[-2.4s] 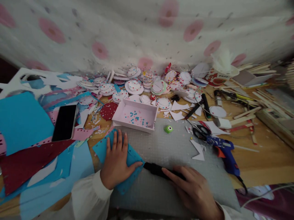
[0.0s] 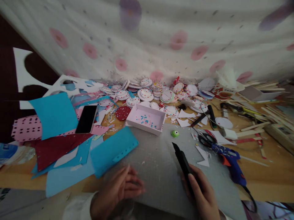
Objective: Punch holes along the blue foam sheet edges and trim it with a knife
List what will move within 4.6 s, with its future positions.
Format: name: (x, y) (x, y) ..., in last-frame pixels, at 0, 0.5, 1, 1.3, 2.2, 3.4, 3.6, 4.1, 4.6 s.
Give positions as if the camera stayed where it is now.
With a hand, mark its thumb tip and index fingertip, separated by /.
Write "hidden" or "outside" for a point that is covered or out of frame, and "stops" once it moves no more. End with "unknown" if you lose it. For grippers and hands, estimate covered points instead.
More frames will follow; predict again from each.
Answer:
blue foam sheet with punched holes: (113, 151) (111, 151) (135, 142) (134, 141) (134, 142) (135, 141) (134, 140) (135, 144) (122, 159)
black utility knife: (184, 167) (181, 168) (175, 165) (173, 166) (175, 166) (175, 172) (175, 173) (192, 171) (184, 170)
left hand: (129, 166)/(134, 175) (131, 148)/(134, 149) (144, 160)/(150, 159) (141, 160)/(153, 156) (140, 163)/(153, 159) (143, 164)/(155, 157) (143, 164)/(155, 157) (140, 157)/(143, 150) (136, 150)/(132, 149)
right hand: (189, 175)/(184, 165) (185, 175)/(179, 166) (181, 170)/(172, 160) (179, 169)/(169, 160) (177, 170)/(170, 161) (177, 178)/(170, 167) (177, 179)/(170, 168) (195, 179)/(190, 164) (186, 179)/(184, 167)

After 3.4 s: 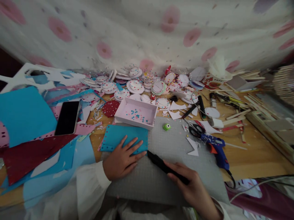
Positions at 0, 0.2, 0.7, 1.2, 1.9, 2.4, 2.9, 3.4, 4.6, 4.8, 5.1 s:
blue foam sheet with punched holes: (125, 139) (125, 138) (125, 142) (111, 161) (120, 159) (119, 159) (120, 159) hidden (118, 155) stops
black utility knife: (167, 167) (168, 168) (183, 163) (175, 162) (170, 175) (160, 186) (159, 181) (159, 175) (138, 143) (136, 141) (133, 138)
narrow blue punched foam strip: hidden hidden hidden (124, 157) (132, 151) (133, 151) (132, 151) hidden hidden hidden hidden
left hand: (135, 161)/(147, 153) (135, 162)/(147, 153) (131, 156)/(135, 148) (126, 149)/(122, 148) (136, 161)/(133, 140) (135, 159)/(134, 140) (138, 161)/(130, 136) unknown
right hand: (169, 172)/(162, 162) (169, 174)/(163, 163) (186, 171)/(182, 157) (178, 173)/(175, 161) (175, 186)/(169, 169) (170, 195)/(158, 180) (166, 188)/(157, 173) (165, 183)/(156, 169) (140, 145)/(134, 135) (138, 144)/(133, 133) (136, 142)/(132, 132)

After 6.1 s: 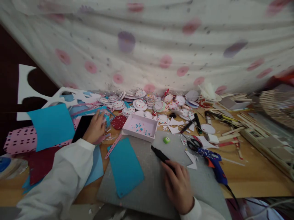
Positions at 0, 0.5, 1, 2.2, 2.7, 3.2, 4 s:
blue foam sheet with punched holes: (125, 166) (125, 166) (126, 165) (126, 164) (130, 164) (140, 152) (133, 157)
black utility knife: (163, 158) (170, 164) (165, 160) (177, 148) (171, 143) (164, 130) (164, 130)
small green hole punch: (166, 140) (166, 140) (166, 140) (166, 140) (166, 140) (170, 140) (150, 135)
left hand: (105, 121)/(107, 113) (128, 127)/(125, 128) (123, 148)/(124, 138) (125, 145)/(124, 144) (125, 145)/(124, 146) (131, 137)/(132, 137) (137, 138)/(137, 137)
right hand: (167, 172)/(162, 164) (146, 178)/(145, 181) (166, 166)/(167, 158) (179, 156)/(179, 145) (173, 149)/(173, 140) (169, 143)/(170, 140) (145, 144)/(145, 137)

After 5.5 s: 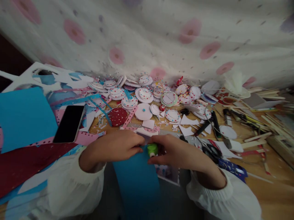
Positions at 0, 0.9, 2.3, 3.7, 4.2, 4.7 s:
blue foam sheet with punched holes: (137, 180) (139, 184) (135, 183) (131, 174) stops
left hand: (139, 150)/(137, 152) (140, 148)/(143, 144) (139, 148)/(143, 146) (136, 150)/(148, 142) (134, 147)/(142, 142) (135, 147)/(140, 146)
right hand: (149, 162)/(147, 151) (145, 160)/(142, 149) (142, 158)/(143, 149) (145, 154)/(146, 145) (143, 156)/(145, 148) (140, 159)/(142, 145)

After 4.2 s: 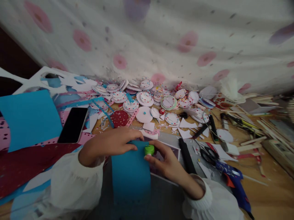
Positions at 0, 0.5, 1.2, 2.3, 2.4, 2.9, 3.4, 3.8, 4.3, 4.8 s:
blue foam sheet with punched holes: (131, 173) (134, 173) (135, 177) (137, 181) (136, 176) (130, 168) (133, 169) (121, 172) outside (139, 206)
small green hole punch: (149, 150) (148, 150) (149, 154) (147, 150) (149, 148) (154, 143) (157, 143) (171, 150) (164, 164) (147, 163)
left hand: (136, 147)/(143, 143) (136, 148)/(141, 147) (149, 168)/(151, 147) (138, 153)/(147, 145) (133, 148)/(146, 142) (136, 145)/(135, 148) (135, 140)/(141, 140) (115, 146)/(115, 140) (144, 171)/(143, 156) (152, 170)/(151, 152)
right hand: (144, 156)/(146, 149) (141, 158)/(144, 146) (145, 157)/(146, 153) (142, 157)/(143, 149) (144, 155)/(144, 145) (159, 140)/(150, 149) (162, 138)/(150, 149) (162, 163)/(162, 152) (163, 177)/(158, 169) (152, 171)/(147, 159)

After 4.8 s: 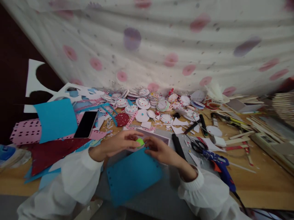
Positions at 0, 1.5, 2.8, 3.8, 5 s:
blue foam sheet with punched holes: (134, 175) (144, 150) (152, 164) (148, 163) (147, 158)
small green hole punch: (140, 142) (136, 134) (137, 137) (143, 138) (142, 139)
left hand: (142, 145)/(144, 137) (140, 137)/(136, 131) (140, 140)/(139, 134) (147, 140)/(148, 136) (146, 143)/(147, 134)
right hand: (145, 151)/(142, 144) (161, 130)/(154, 128) (154, 148)/(157, 156) (141, 140)/(142, 134) (153, 137)/(152, 140)

